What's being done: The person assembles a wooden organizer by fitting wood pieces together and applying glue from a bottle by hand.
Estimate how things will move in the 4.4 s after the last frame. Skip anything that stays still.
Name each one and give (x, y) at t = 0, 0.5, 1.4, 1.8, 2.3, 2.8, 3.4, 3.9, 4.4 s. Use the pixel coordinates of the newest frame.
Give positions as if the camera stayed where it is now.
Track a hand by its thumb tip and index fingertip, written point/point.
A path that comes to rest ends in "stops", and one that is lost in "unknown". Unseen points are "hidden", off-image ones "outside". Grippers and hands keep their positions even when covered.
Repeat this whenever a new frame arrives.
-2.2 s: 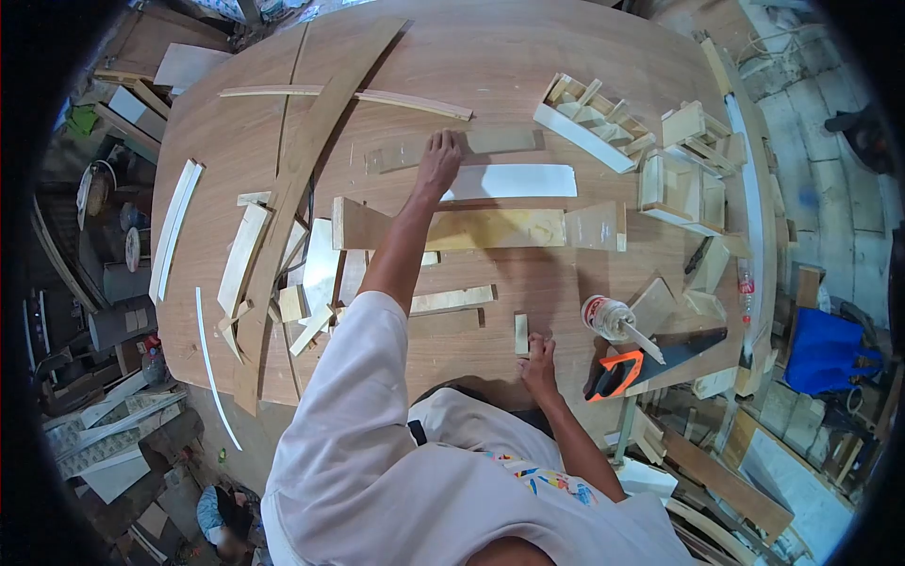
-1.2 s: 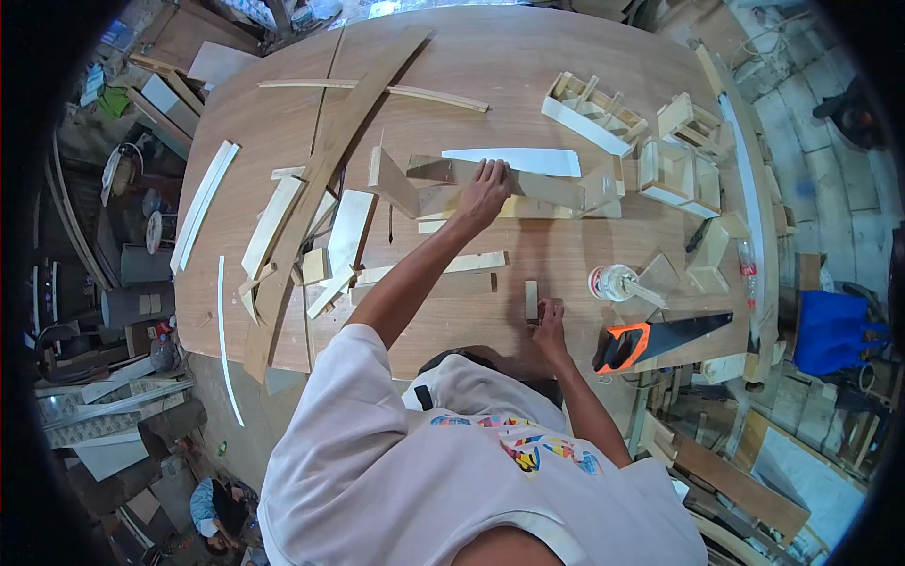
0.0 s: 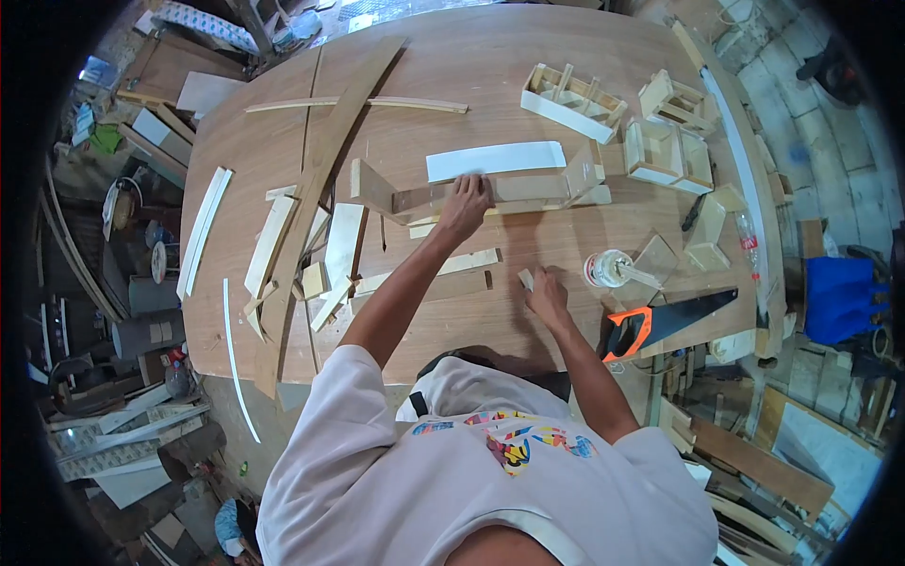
small rectangular wood block: (527, 280) (504, 209) (505, 210) (506, 211) hidden hidden hidden hidden hidden
right hand: (522, 290)/(537, 273) (499, 216)/(503, 203) (492, 209)/(501, 198) (492, 212)/(500, 196) (567, 226)/(581, 212) (561, 203)/(573, 191) (565, 201)/(568, 200) stops

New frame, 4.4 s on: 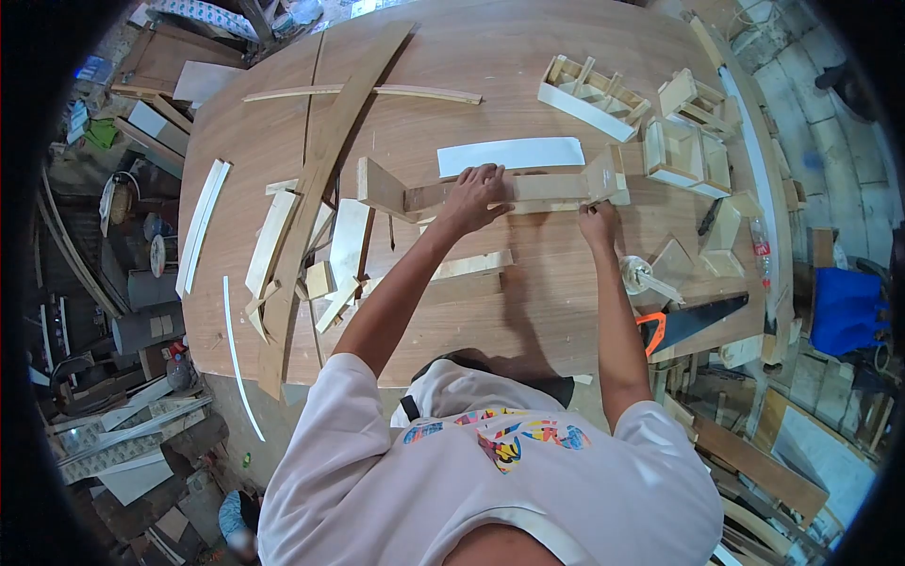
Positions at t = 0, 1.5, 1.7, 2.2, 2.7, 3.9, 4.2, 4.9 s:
left hand: (507, 204)/(505, 171) (417, 216)/(406, 205) stops

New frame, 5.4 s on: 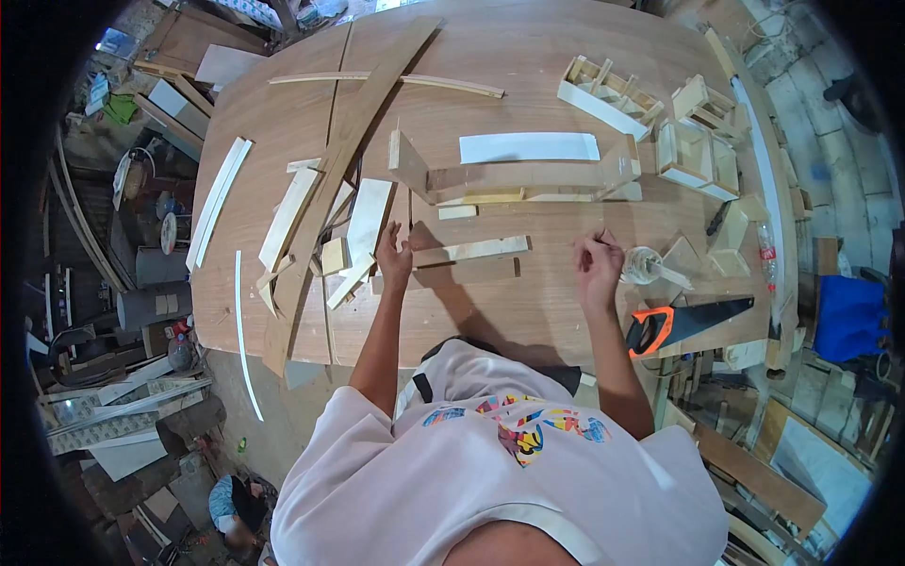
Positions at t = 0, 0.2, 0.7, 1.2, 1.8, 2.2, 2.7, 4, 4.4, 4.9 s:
wide pale wood board: (368, 221) (368, 221) (368, 221) (368, 221) (368, 215) (385, 217) (389, 216) (387, 226) stops
left hand: (404, 243)/(393, 220) (408, 245)/(405, 230) (462, 228)/(459, 210) (426, 233)/(425, 218) (380, 222)/(354, 207) (398, 232)/(379, 200) (400, 233)/(383, 201) (451, 282)/(438, 259) (452, 294)/(438, 271) (358, 303)/(359, 299)
right hand: (592, 238)/(591, 235) (677, 449)/(642, 435) outside outside/(633, 542) (615, 460)/(633, 463) (549, 276)/(557, 296) (557, 295)/(560, 308) (559, 303)/(559, 305) (561, 304)/(561, 306) (564, 297)/(561, 299)

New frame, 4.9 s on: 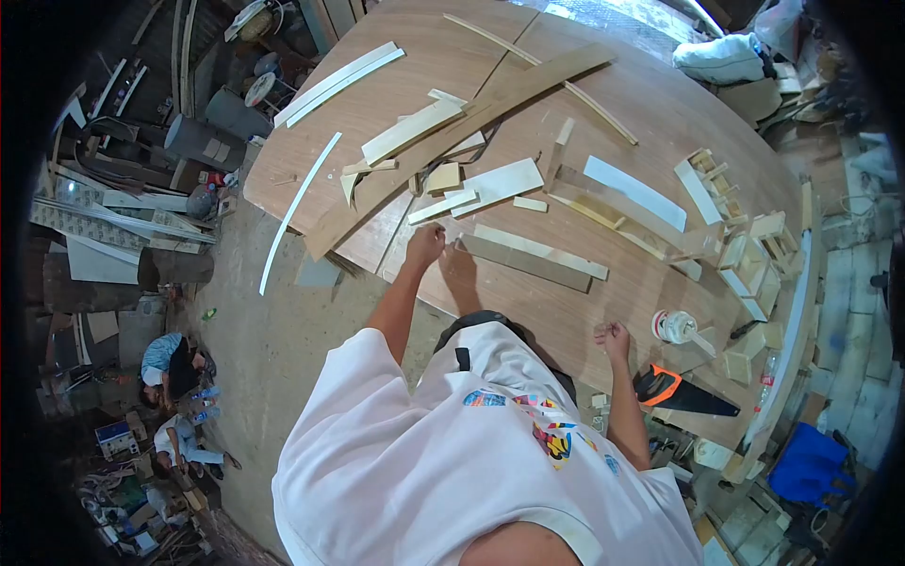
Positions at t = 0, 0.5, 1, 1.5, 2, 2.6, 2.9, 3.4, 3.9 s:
long white-faced wood strip: (342, 83) (342, 83) (342, 83) (342, 83) (342, 83) (342, 83) (342, 83) (350, 81) (373, 85)
left hand: (442, 233)/(443, 230) (424, 224)/(424, 212) (401, 190)/(403, 180) (361, 186)/(343, 177) (358, 178)/(344, 183) (360, 140)/(347, 143) (379, 91)/(368, 83) (383, 74)/(364, 65) (391, 79)/(381, 69)
right hand: (606, 323)/(603, 324) (579, 324)/(576, 327) (559, 313)/(554, 320) (559, 316)/(557, 323) (555, 311)/(556, 322) (477, 216)/(486, 201) (475, 200)/(487, 177) (476, 198)/(488, 179) (480, 197)/(496, 177)

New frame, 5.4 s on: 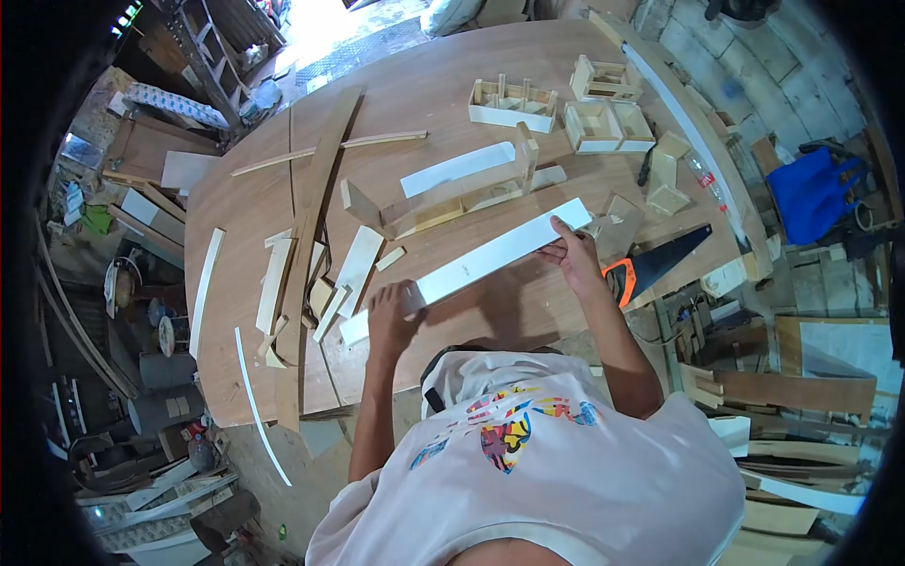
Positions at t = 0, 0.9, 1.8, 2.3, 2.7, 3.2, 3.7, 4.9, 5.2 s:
long white-faced wood strip: (468, 267) (424, 221) (427, 213) (426, 210) (424, 211) (426, 211) (424, 213) (437, 275) (468, 280)
left hand: (426, 311)/(409, 284) (378, 258)/(361, 235) (383, 248)/(359, 229) (382, 245)/(358, 231) (383, 244)/(359, 229) (387, 247)/(368, 226) (386, 248)/(367, 227) (389, 282)/(387, 254) (420, 287)/(418, 259)
right hand: (555, 220)/(546, 224) (516, 192)/(513, 193) (519, 180)/(519, 185) (519, 182)/(519, 186) (519, 182)/(519, 186) (522, 183)/(523, 186) (524, 185)/(521, 185) (519, 281)/(510, 246) (498, 292)/(502, 263)

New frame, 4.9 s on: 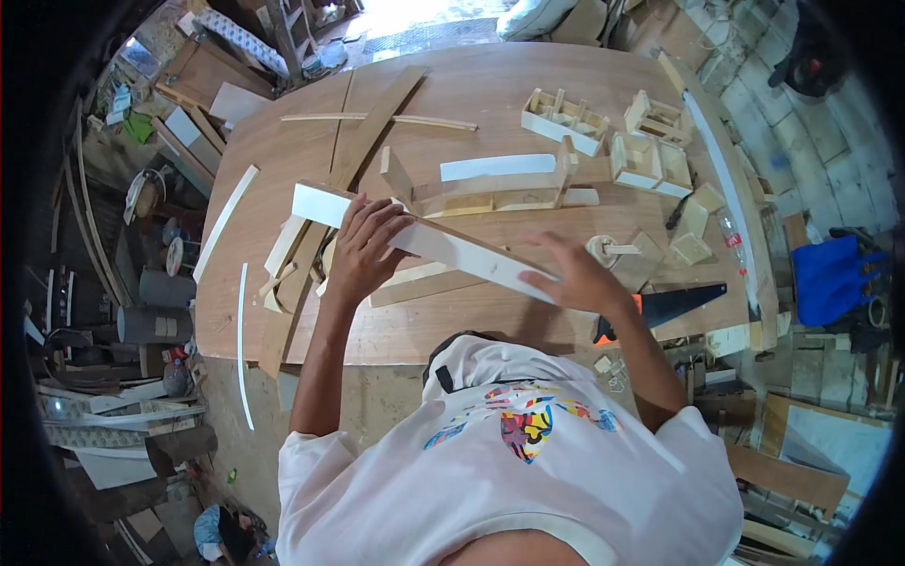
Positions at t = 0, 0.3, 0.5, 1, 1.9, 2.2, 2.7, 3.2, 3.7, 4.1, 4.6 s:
long white-faced wood strip: (452, 250) (481, 264) (509, 284) (541, 311) (448, 263) (451, 215) (456, 196) stops
left hand: (405, 246)/(410, 217) (433, 258)/(439, 228) (456, 274)/(465, 255) (496, 283)/(496, 274) (373, 257)/(372, 250) (382, 219)/(379, 214) (390, 205)/(386, 197) (389, 206)/(375, 205) (390, 201)/(378, 196) stops
right hand: (528, 276)/(528, 242) (506, 282)/(516, 256) (532, 295)/(545, 284) (554, 328)/(568, 321) (562, 249)/(582, 228) (554, 209)/(560, 202) (556, 190)/(567, 186) (561, 191)/(566, 190) stops

